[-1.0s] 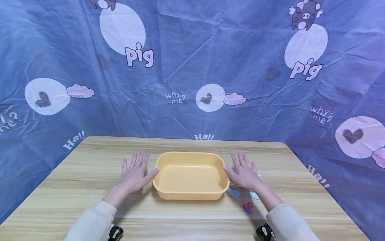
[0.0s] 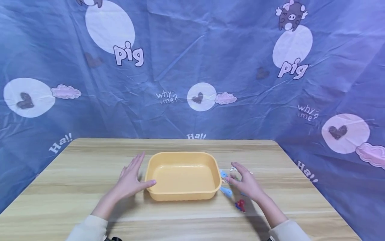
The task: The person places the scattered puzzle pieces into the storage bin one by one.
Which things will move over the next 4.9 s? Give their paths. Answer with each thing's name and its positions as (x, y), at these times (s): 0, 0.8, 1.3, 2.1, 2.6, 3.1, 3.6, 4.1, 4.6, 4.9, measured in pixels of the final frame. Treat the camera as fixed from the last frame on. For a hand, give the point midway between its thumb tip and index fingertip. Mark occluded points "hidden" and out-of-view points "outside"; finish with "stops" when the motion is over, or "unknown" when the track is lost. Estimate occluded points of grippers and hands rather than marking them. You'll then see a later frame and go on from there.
light blue princess-shaped puzzle piece: (226, 191) (226, 191) (226, 191) (226, 191) (226, 191) (226, 191) (226, 189) (226, 189) (230, 185) (233, 183)
right hand: (234, 172) (231, 185) (230, 191) (231, 194) (230, 193) (230, 193) (231, 193) (231, 192) (237, 188) (240, 185)

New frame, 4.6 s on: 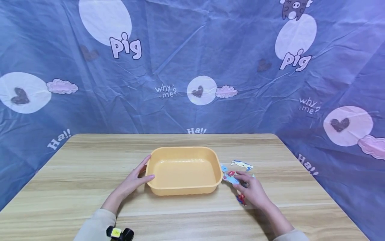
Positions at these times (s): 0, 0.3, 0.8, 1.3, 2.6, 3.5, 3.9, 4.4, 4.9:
light blue princess-shaped puzzle piece: (231, 179) (234, 177) (236, 170) (230, 161) (194, 141) (175, 146) (169, 150) (166, 153) (165, 159)
right hand: (238, 183) (241, 180) (243, 174) (238, 164) (201, 143) (182, 148) (175, 152) (172, 155) (171, 161)

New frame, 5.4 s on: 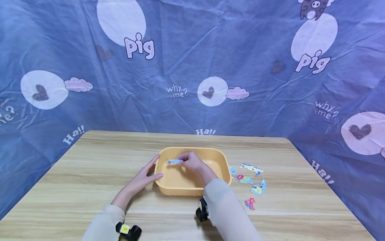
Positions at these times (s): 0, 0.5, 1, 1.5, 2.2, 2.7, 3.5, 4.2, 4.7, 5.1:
right hand: (181, 164) (179, 164) (178, 164) (179, 164) (180, 164) (182, 162) (193, 150) (218, 145) (235, 153) (240, 161)

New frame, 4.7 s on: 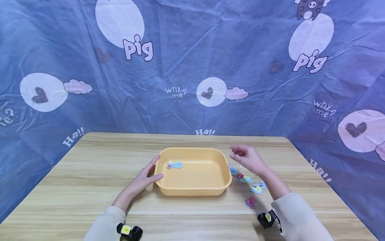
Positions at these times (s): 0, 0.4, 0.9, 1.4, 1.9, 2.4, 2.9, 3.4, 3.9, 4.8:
right hand: (235, 152) (240, 160) (240, 171) (240, 177) (237, 180) stops

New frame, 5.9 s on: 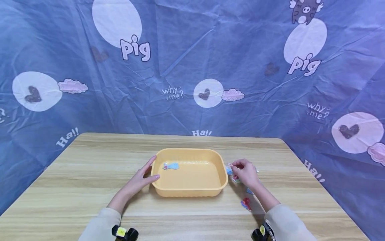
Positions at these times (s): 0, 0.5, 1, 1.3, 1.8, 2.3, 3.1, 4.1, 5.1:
tiny pink and white puzzle piece: (230, 165) (228, 158) (223, 153) (217, 149) (208, 146) (199, 146) (189, 148) (184, 157) (184, 164)
right hand: (237, 168) (234, 161) (228, 155) (223, 152) (214, 148) (204, 148) (193, 150) (189, 159) (189, 167)

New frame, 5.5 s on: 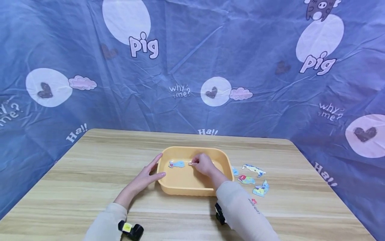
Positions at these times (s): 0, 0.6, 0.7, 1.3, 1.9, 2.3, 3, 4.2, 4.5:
right hand: (195, 166) (196, 165) (195, 165) (193, 160) (196, 156) (209, 151) (237, 152) (256, 176) (257, 179)

